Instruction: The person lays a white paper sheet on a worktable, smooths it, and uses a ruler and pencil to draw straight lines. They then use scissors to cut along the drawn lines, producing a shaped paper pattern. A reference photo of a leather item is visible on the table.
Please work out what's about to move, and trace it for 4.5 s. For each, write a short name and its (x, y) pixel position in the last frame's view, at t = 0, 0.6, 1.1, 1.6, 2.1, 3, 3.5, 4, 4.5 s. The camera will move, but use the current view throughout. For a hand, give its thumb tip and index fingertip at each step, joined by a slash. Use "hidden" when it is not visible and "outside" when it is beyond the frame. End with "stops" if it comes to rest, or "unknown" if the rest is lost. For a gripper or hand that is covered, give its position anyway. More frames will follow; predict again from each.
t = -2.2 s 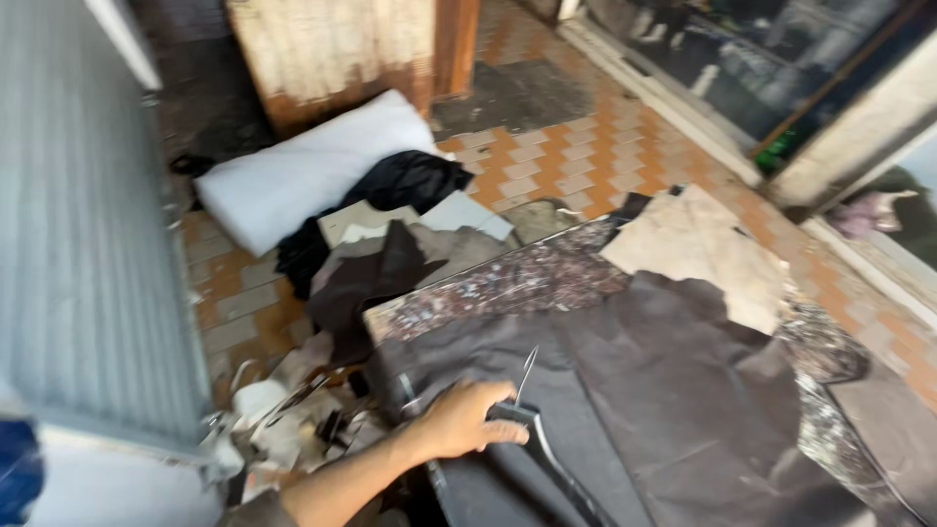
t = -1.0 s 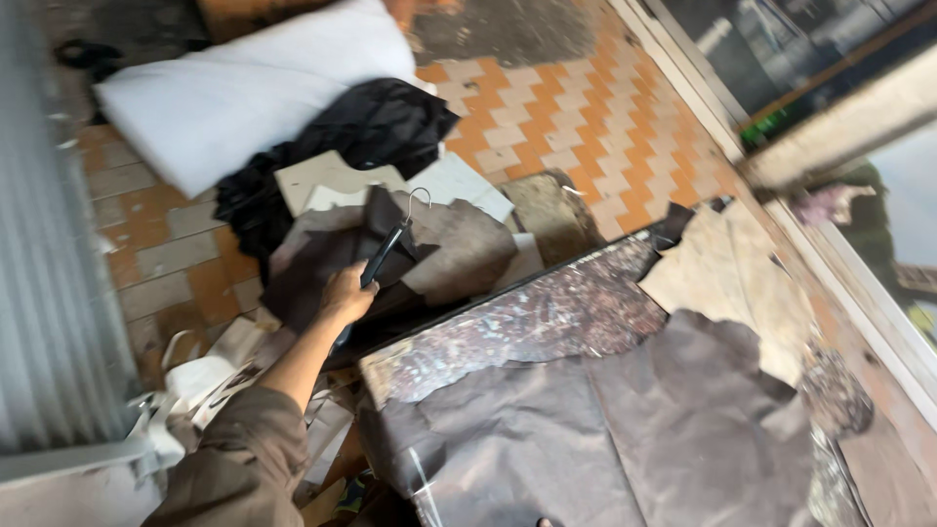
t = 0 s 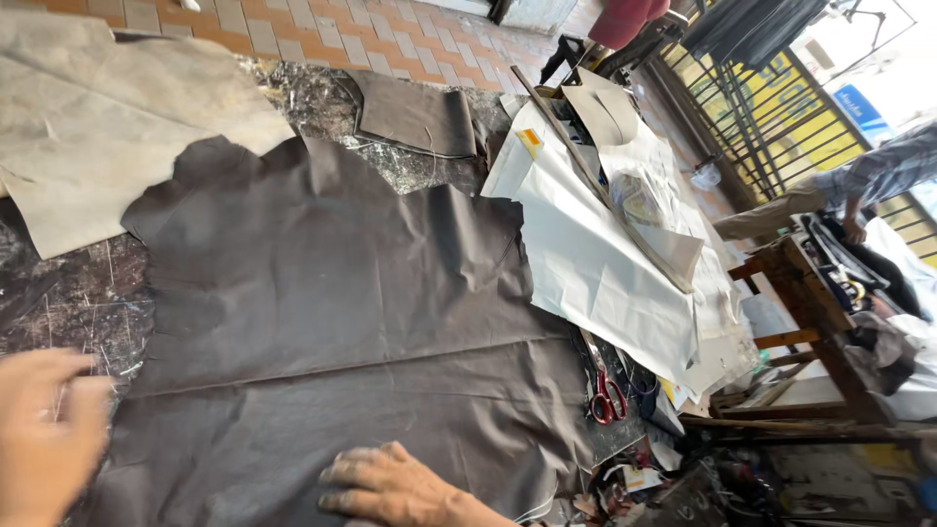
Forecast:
dark brown leather hide: (337, 337) (335, 339) (305, 279) (272, 211) (235, 135) stops
white paper sheet: (603, 271) (603, 271) (603, 271) (594, 273) (561, 293) (442, 378) (467, 407) (465, 379) (472, 386)
left hand: (144, 374)/(121, 349) (342, 363)/(332, 365) unknown
right hand: (353, 515)/(330, 502) (497, 346)/(494, 331) (563, 330)/(566, 308) (566, 329)/(564, 311) (547, 374)/(539, 368) (493, 447)/(466, 441) (615, 441)/(567, 418) (549, 414)/(540, 411) (544, 415)/(552, 401)

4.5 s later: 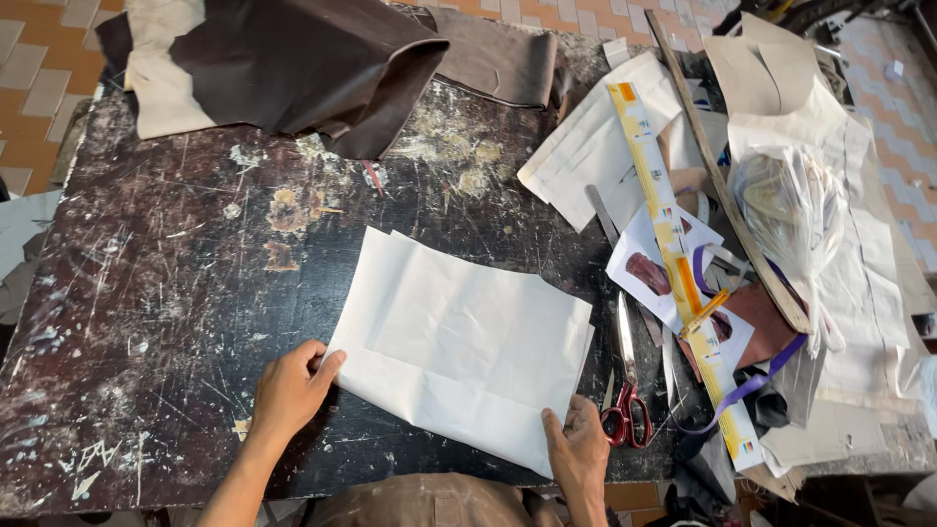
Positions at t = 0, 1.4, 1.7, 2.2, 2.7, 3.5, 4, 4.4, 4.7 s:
white paper sheet: (466, 348) (442, 318) (440, 314) (448, 314) stops
left hand: (342, 358)/(331, 369) (421, 347)/(399, 292) (425, 356)/(406, 293) (433, 360)/(415, 291) (433, 359)/(413, 294) (363, 290)/(342, 243) (443, 428)/(440, 361) (452, 490)/(486, 455) (421, 339)/(409, 283)
right hand: (551, 411)/(572, 401) (484, 409)/(499, 389) (484, 410)/(498, 389) (521, 367)/(537, 349) (522, 365)/(542, 345) (441, 347)/(471, 298) (449, 344)/(475, 299) stops

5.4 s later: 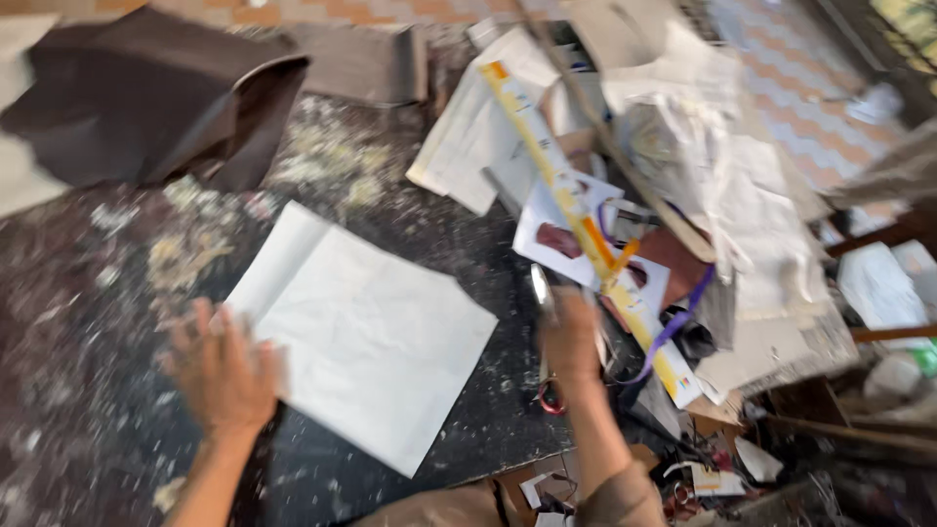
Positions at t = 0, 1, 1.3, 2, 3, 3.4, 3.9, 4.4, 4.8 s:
white paper sheet: (363, 334) (351, 323) (336, 321) stops
steel ruler: hidden (540, 252) (471, 327) (354, 380) (293, 420) (291, 428) (291, 436) stops
printed photo of leather vest: (586, 246) (586, 246) (586, 246) (586, 246) (447, 299) (450, 311) stops
left hand: (279, 330)/(226, 287) (321, 338)/(304, 285) (317, 341)/(300, 288) (327, 383)/(349, 357) (309, 425)/(312, 387) (311, 436)/(314, 397) (311, 447)/(315, 412) stops
right hand: (545, 307)/(547, 293) (591, 328)/(585, 322) (507, 408)/(503, 402) (458, 366)/(458, 360) (506, 342)/(492, 321) (497, 357)/(507, 339) stops

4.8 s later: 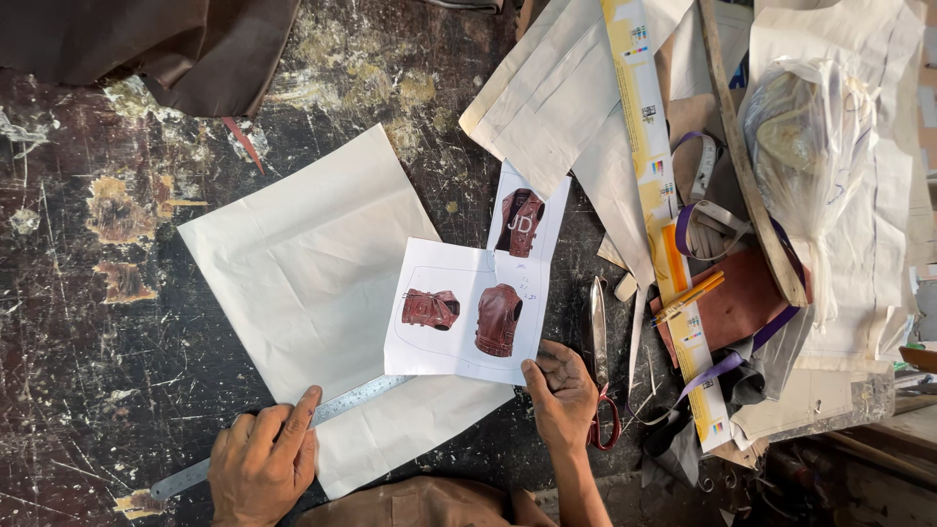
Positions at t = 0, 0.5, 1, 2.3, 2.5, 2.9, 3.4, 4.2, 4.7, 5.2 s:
steel ruler: (286, 433) (273, 431) (153, 433) (124, 443) (124, 443) (124, 443) (124, 443) (124, 443) (123, 439) (122, 435)
printed photo of leather vest: (482, 287) (485, 277) (479, 274) (547, 232) (555, 229) stops
left hand: (309, 427)/(313, 391) (298, 424)/(293, 386) (180, 428)/(150, 397) (344, 414)/(328, 354) (344, 410)/(325, 351) (359, 351)/(344, 293) (453, 373)/(463, 314) (414, 324)/(425, 267) (348, 210)/(338, 133) (171, 407)/(114, 391)
right hand: (528, 363)/(542, 343) (527, 352)/(539, 333) (524, 347)/(537, 329) (588, 313)/(596, 305) (541, 346)/(561, 336) (477, 365)/(501, 345) (478, 366)/(501, 349) (410, 387)/(453, 332) (406, 392)/(456, 331) (400, 388)/(450, 326)

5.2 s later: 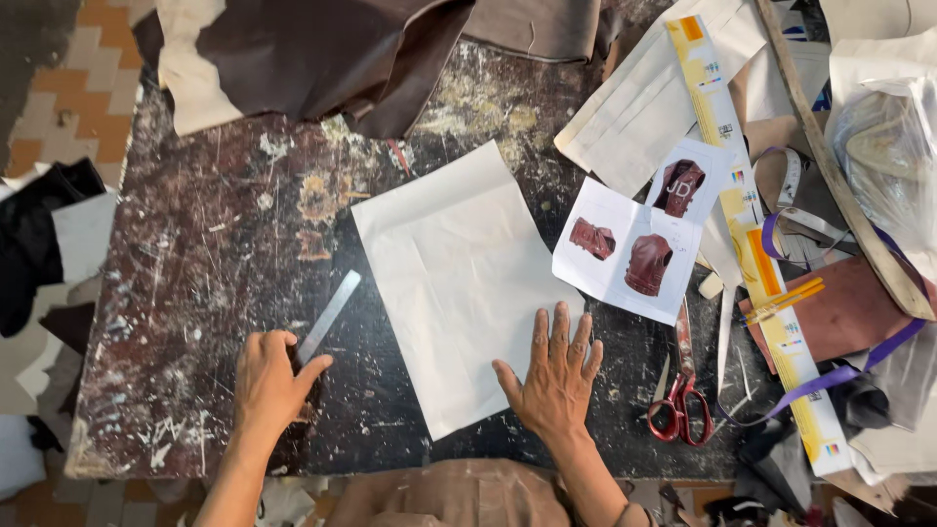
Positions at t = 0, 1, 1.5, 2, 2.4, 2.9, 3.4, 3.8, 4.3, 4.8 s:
steel ruler: (297, 363) (430, 396) (431, 427) (439, 414) (436, 421) (436, 428) stops
left hand: (327, 354)/(293, 335) (452, 395)/(447, 378) (456, 426)/(455, 415) (457, 426)/(466, 405) (417, 437)/(415, 418) (415, 445)/(410, 434) (417, 447)/(413, 434) (411, 448)/(407, 434) (404, 452)/(404, 432) (412, 446)/(410, 434)
right hand: (498, 364)/(546, 311) (507, 370)/(562, 310) (567, 370)/(557, 320) (557, 369)/(556, 322) (535, 383)/(556, 320) (547, 373)/(560, 322) (567, 388)/(566, 367) (542, 416)/(538, 391) stops

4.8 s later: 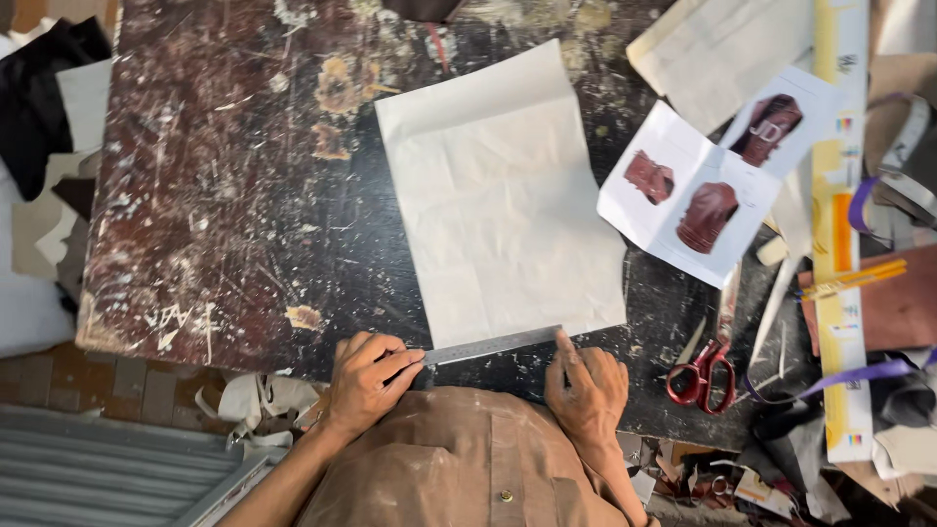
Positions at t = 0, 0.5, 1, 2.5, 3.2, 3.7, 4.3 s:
steel ruler: (451, 353) (460, 352) (467, 352) (469, 352) (476, 350) (456, 358) (449, 351)
yellow pencils: (857, 280) (857, 280) (857, 280) (857, 280) (857, 280) (857, 280) (861, 260)
left hand: (418, 367)/(417, 355) (425, 367)/(413, 333) (432, 367)/(419, 335) (434, 369)/(420, 336) (478, 365)/(488, 351) (540, 357)/(559, 334) (533, 354)/(553, 331)
right hand: (560, 356)/(559, 329) (566, 355)/(570, 330) (568, 355)/(577, 326) (571, 355)/(578, 327) (567, 355)/(578, 324) (570, 355)/(582, 333) (802, 259)/(879, 260)

